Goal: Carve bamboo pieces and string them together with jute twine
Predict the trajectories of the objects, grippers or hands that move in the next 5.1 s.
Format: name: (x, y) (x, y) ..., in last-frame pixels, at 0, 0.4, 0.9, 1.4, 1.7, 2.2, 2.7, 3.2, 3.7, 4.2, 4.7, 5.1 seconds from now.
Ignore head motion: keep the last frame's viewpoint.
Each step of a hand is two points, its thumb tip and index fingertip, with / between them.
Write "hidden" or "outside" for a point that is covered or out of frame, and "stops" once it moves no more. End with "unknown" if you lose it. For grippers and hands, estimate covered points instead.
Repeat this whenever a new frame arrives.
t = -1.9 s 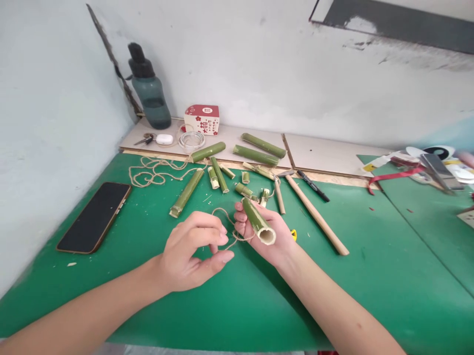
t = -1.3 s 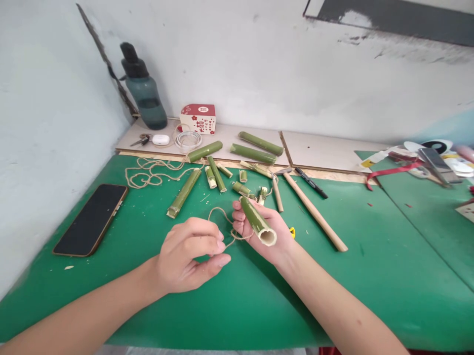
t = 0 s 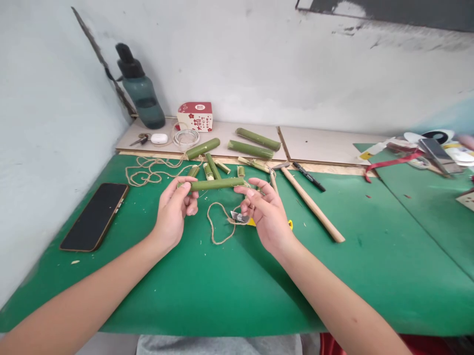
hollow green bamboo tube: (216, 183) (210, 180) (211, 184) (214, 188) (213, 188) (211, 190) (214, 195) (208, 188) (211, 191) stops
length of jute twine: (213, 223) (210, 223) (218, 219) stops
left hand: (193, 182)/(195, 182) (186, 179)/(189, 179) (185, 178)/(188, 180) (189, 180)/(192, 183) (188, 182)/(193, 184) (183, 182)/(193, 184) (182, 184)/(194, 187) (178, 182)/(189, 182) (180, 182)/(192, 184) stops
right hand: (246, 190)/(251, 183) (247, 189)/(251, 188) (256, 183)/(255, 189) (258, 187)/(255, 192) (255, 189)/(253, 197) (253, 193)/(251, 200) (249, 197)/(248, 201) (251, 191)/(247, 194) (250, 195)/(244, 198) (249, 197)/(240, 195) (244, 199)/(248, 200) (248, 197)/(246, 196)

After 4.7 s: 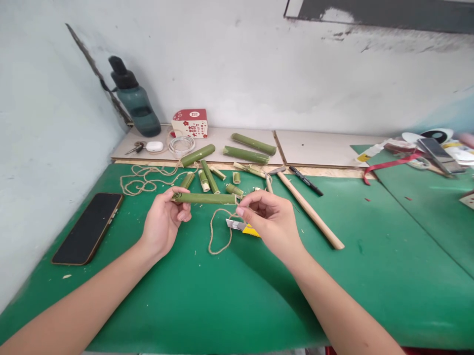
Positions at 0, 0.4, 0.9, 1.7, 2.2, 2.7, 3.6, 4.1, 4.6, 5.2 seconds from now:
hollow green bamboo tube: (205, 198) (206, 200) (203, 197) (197, 191) (200, 196) (203, 197) stops
left hand: (175, 191)/(186, 193) (176, 191)/(187, 194) (172, 191)/(183, 192) (164, 187)/(177, 188) (168, 187)/(181, 190) stops
right hand: (236, 208)/(241, 209) (240, 205)/(239, 205) (239, 202)/(240, 199) (238, 199)/(238, 205) (246, 202)/(242, 205) (245, 204)/(238, 210) (237, 205)/(233, 203) (234, 205)/(233, 200) (234, 202)/(237, 207) (246, 201)/(238, 202)

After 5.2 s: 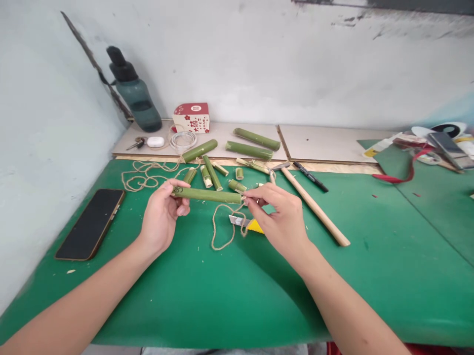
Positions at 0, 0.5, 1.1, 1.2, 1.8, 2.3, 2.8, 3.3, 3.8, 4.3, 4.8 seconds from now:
right hand: (250, 197)/(242, 198) (246, 200)/(241, 202) (243, 202)/(239, 202) (244, 200)/(241, 200) (241, 204)/(234, 203) (234, 211)/(227, 197) (241, 205)/(231, 207) (246, 201)/(246, 198) (249, 199)/(248, 196) (250, 197)/(245, 193) (247, 197)/(253, 191)

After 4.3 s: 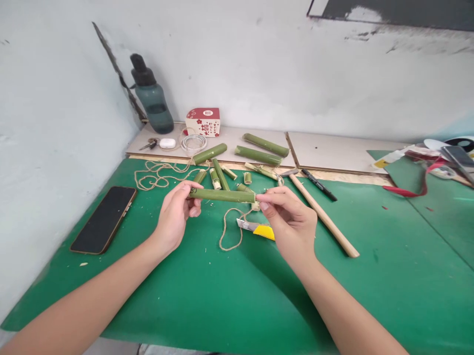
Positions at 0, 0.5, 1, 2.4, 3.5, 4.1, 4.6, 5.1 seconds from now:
hollow green bamboo tube: (223, 195) (224, 197) (221, 196) (220, 195) (233, 196) (279, 206) (272, 215) (228, 204)
left hand: (190, 185)/(199, 189) (192, 185)/(200, 189) (190, 185)/(199, 188) (188, 183)/(197, 186) (196, 197)/(212, 194) (219, 263)/(243, 250) (220, 251)/(242, 245) (208, 218)/(211, 202)
right hand: (261, 202)/(257, 198) (259, 201)/(264, 196) (256, 202)/(258, 199) (257, 204)/(251, 203) (261, 198)/(262, 197) (269, 188)/(271, 198) (268, 190)/(269, 198) (267, 191)/(261, 198)

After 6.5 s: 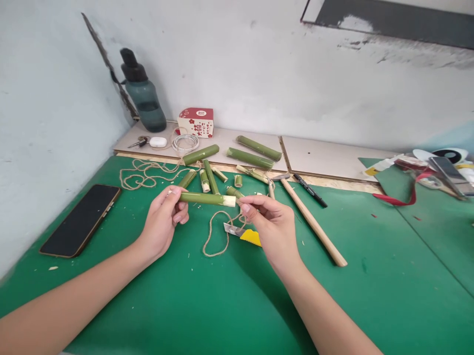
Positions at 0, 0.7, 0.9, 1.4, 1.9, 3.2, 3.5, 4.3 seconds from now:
right hand: (241, 205)/(241, 202) (236, 204)/(245, 208) (234, 205)/(242, 209) (238, 206)/(243, 200) (235, 205)/(237, 206) (241, 201)/(244, 202) (248, 198)/(246, 193) (247, 198)/(246, 193)

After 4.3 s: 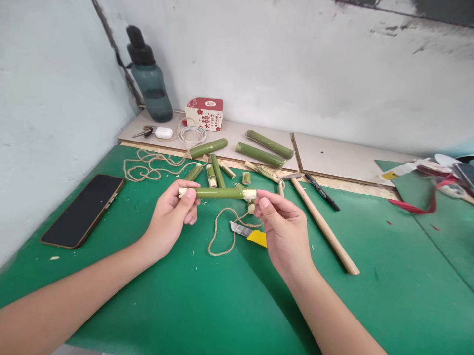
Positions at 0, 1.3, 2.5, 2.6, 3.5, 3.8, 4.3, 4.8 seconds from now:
hollow green bamboo tube: (218, 193) (212, 192) (212, 225) (208, 219) (190, 225) (192, 228) (189, 225) (153, 210)
length of jute twine: (216, 226) (217, 225) (224, 251) (224, 251) (224, 210) (222, 210) (216, 235) (201, 243)
left hand: (198, 188)/(199, 189) (190, 186)/(194, 188) (219, 233)/(227, 217) (216, 227)/(223, 214) (224, 239)/(222, 230) (223, 243)/(220, 238) (211, 238)/(210, 243) (144, 187)/(151, 216)
right hand: (260, 198)/(258, 193) (246, 211)/(247, 198) (243, 224)/(231, 224) (240, 224)/(226, 224) (226, 230)/(221, 231) (222, 232)/(222, 234) (219, 240)/(220, 234) (281, 191)/(277, 183)

